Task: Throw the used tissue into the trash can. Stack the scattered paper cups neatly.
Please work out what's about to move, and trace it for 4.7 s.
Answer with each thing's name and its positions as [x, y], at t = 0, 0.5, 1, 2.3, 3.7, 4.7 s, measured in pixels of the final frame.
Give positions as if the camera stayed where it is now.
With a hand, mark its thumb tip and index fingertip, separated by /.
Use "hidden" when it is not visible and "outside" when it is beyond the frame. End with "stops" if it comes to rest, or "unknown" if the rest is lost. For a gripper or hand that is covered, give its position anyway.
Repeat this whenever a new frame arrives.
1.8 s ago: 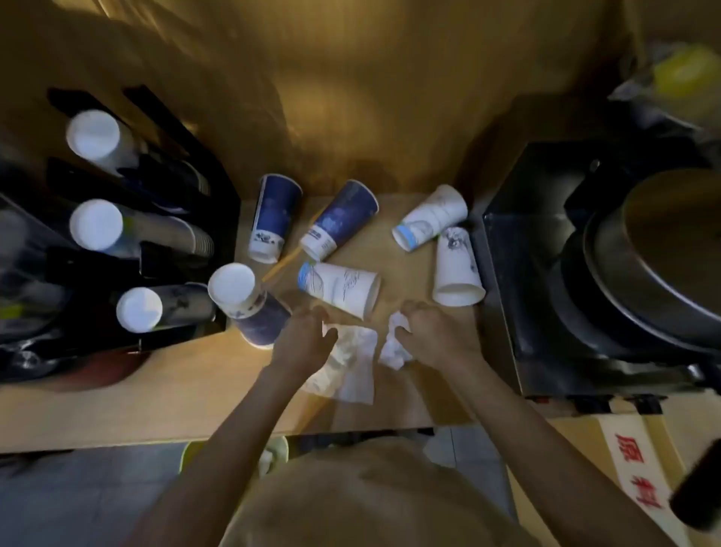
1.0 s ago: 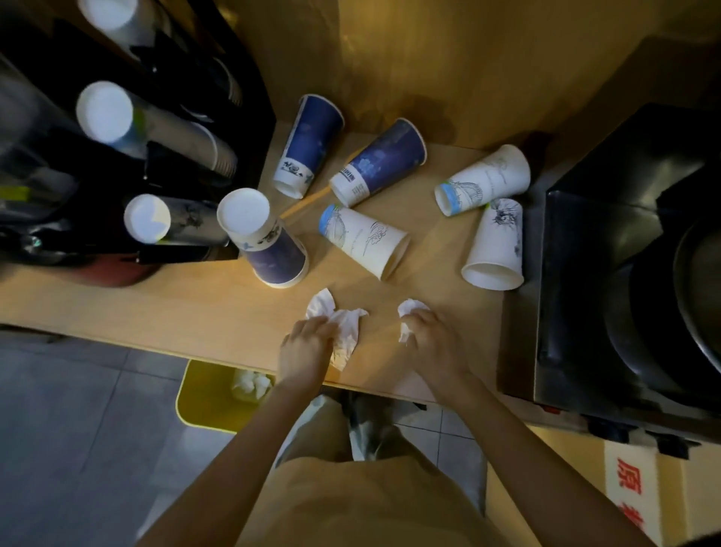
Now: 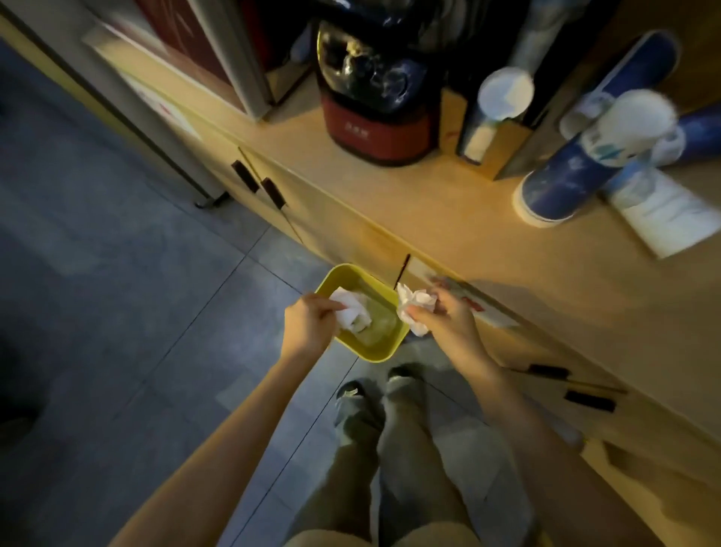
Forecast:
large white tissue: [350, 309] [346, 323] [364, 329] hidden hidden hidden
small crumpled white tissue: [416, 308] [376, 320] [377, 337] hidden hidden hidden
white paper cup with blue base: [665, 211] [665, 211] [665, 211] [665, 211] [670, 210] outside
left hand: [325, 314]/[341, 308] [342, 332]/[342, 322] [362, 330]/[358, 329] [526, 201]/[512, 213] [677, 241]/outside outside
right hand: [408, 311]/[413, 303] [385, 325]/[381, 320] [382, 331]/[381, 330] [623, 226]/[616, 225] outside outside

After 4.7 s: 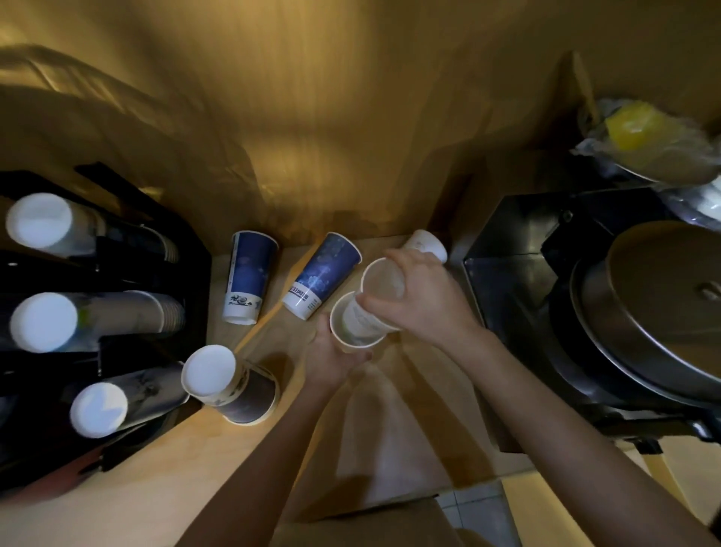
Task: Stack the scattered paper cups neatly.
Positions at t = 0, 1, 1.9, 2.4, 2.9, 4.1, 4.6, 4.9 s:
white paper cup with blue base: [350, 329] [360, 325] [362, 324] [361, 324] [370, 323] [413, 302] [419, 298] [419, 298]
white paper cup with dark drawing: [376, 298] [362, 297] [359, 305] hidden hidden hidden hidden hidden
white paper cup with blue-green base: [422, 248] [411, 263] [390, 241] [364, 303] [375, 301] [419, 279] [426, 278] [426, 278]
blue paper cup with black lettering: [249, 276] [249, 276] [249, 276] [249, 276] [249, 276] [249, 276] [252, 259] [253, 269]
left hand: [376, 353]/[342, 313] [373, 342]/[344, 299] [374, 340]/[346, 297] [375, 331]/[347, 289] [388, 339]/[365, 289] [383, 298]/[371, 279] [263, 256]/[242, 245] [264, 279]/[219, 248]
right hand: [356, 293]/[380, 254] [405, 259]/[402, 267] [377, 278]/[397, 240] [357, 334]/[389, 271] [365, 323]/[395, 274] [415, 253]/[423, 235] [320, 268]/[337, 284] [310, 269]/[331, 281]

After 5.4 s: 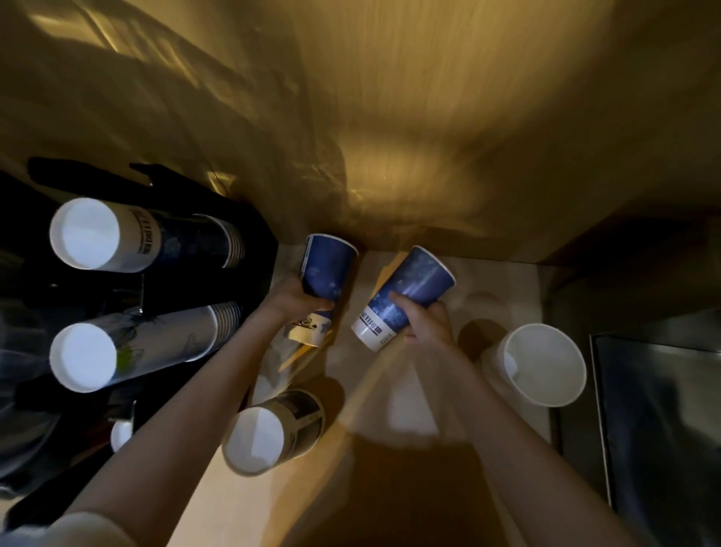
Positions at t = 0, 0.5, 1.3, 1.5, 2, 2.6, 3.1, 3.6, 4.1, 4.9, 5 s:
blue paper cup with black lettering: [321, 288] [324, 268] [415, 358] [424, 364] [436, 338] [437, 354] stops
blue paper cup with white base: [403, 297] [418, 344] [420, 401] [418, 409] [429, 388] [429, 404] [417, 443] stops
blue paper cup with flower print: [274, 432] [274, 432] [274, 432] [274, 432] [274, 432] [274, 432] [265, 446] [277, 442] [309, 407] [405, 410] [411, 411]
left hand: [331, 304]/[306, 276] [346, 306]/[307, 264] [429, 420]/[396, 341] [434, 429]/[402, 343] [426, 382]/[399, 317] [374, 392]/[372, 364] [214, 485]/[222, 446] [234, 457]/[254, 423] [241, 432]/[253, 399] [318, 454]/[287, 364] [326, 462]/[295, 365]
right hand: [388, 298]/[411, 298] [395, 382]/[438, 326] [394, 407]/[438, 351] [396, 407]/[434, 353] [420, 392]/[447, 346] [394, 417]/[406, 425] [255, 481]/[231, 381] [243, 486]/[231, 412] [326, 432]/[340, 381] [363, 486]/[354, 361] [374, 477]/[367, 362]

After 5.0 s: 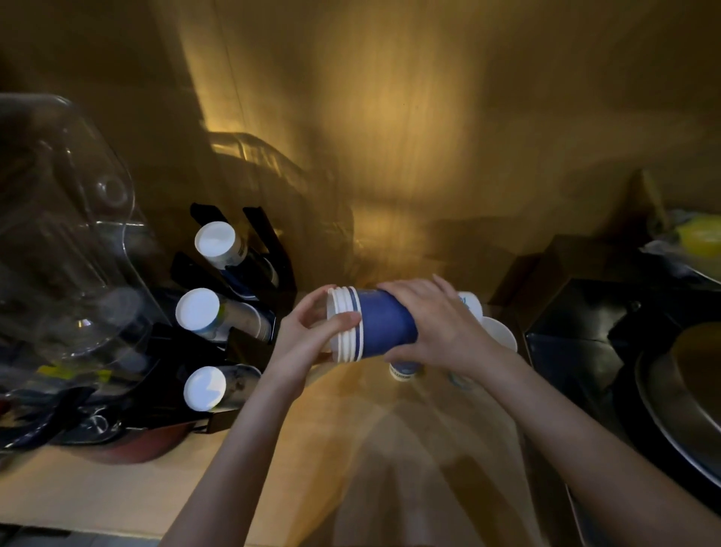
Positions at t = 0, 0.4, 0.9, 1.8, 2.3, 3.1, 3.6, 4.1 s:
blue paper cup with flower print: [400, 319] [455, 259] [428, 300] hidden hidden [415, 330] hidden hidden
blue patterned paper cup: hidden [357, 305] [335, 295] [399, 312] [409, 309] [442, 284] [418, 321] hidden
white paper cup with cloud drawing: hidden hidden hidden hidden hidden [326, 300] [345, 307] [412, 326]
left hand: [359, 313]/[340, 283] [308, 303]/[330, 310] [295, 316]/[322, 319] [374, 320]/[343, 283] [373, 307]/[345, 283] [297, 316]/[333, 320] [312, 318]/[332, 325] [398, 329]/[372, 289]
right hand: [381, 355]/[376, 284] [433, 297]/[433, 236] [412, 322]/[447, 277] [381, 345]/[377, 278] [393, 339]/[388, 282] [425, 302]/[457, 261] [413, 340]/[433, 302] [403, 357]/[401, 291]

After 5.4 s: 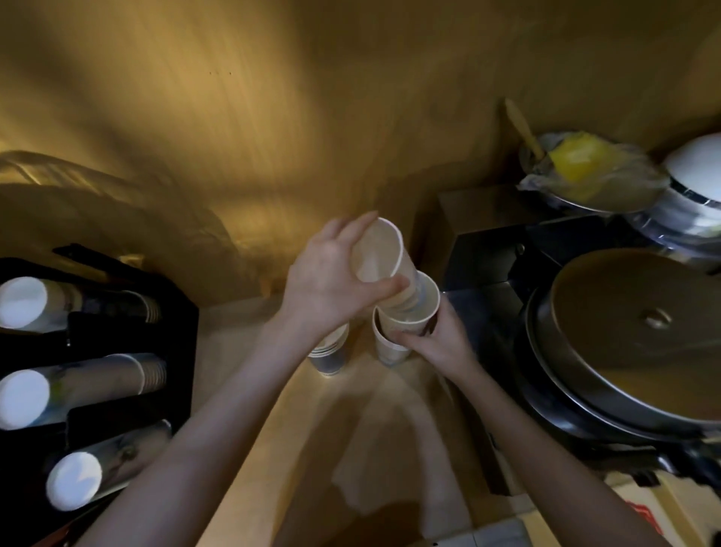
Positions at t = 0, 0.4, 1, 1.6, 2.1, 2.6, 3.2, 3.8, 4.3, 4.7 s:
white paper cup with blue base: [391, 344] [406, 336] [403, 337] [395, 282] [195, 305] outside outside [113, 463] [127, 450] [102, 464]
white paper cup: [383, 259] [412, 302] [409, 316] [368, 327] hidden hidden hidden hidden hidden hidden
left hand: [408, 278]/[375, 208] [425, 328]/[416, 268] [420, 347]/[408, 293] [419, 344]/[363, 286] [209, 407]/[121, 361] outside outside [63, 521]/[31, 472] [91, 488]/[69, 449] [65, 468]/[40, 446]
right hand: [391, 337]/[416, 291] [386, 344]/[410, 290] [413, 356]/[396, 354] [409, 298]/[366, 315] [178, 386]/[186, 336] outside outside [130, 462]/[117, 476] [130, 464]/[124, 449] [185, 437]/[177, 429]

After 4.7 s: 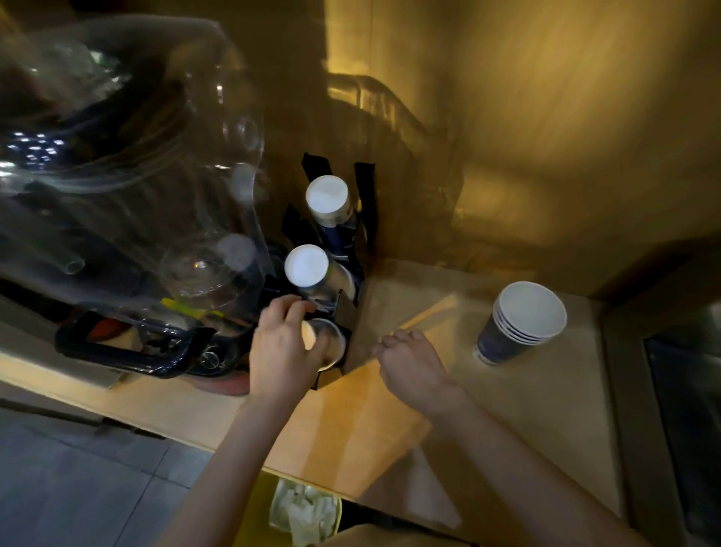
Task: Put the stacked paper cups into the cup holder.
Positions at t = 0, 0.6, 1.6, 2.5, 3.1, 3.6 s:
blue paper cup with white base: [506, 335] [512, 342] [505, 267] [326, 138] [331, 200] [332, 198]
blue patterned paper cup: [531, 311] [536, 310] [479, 294] hidden hidden hidden
left hand: [323, 331]/[309, 306] [527, 337]/[513, 285] [534, 317]/[482, 254] [342, 119]/[297, 46] [350, 196]/[324, 150] [348, 191]/[324, 147]
right hand: [386, 353]/[375, 343] [572, 353]/[570, 336] [516, 277]/[464, 287] [314, 201]/[342, 127] [358, 211]/[346, 205] [368, 226]/[362, 225]

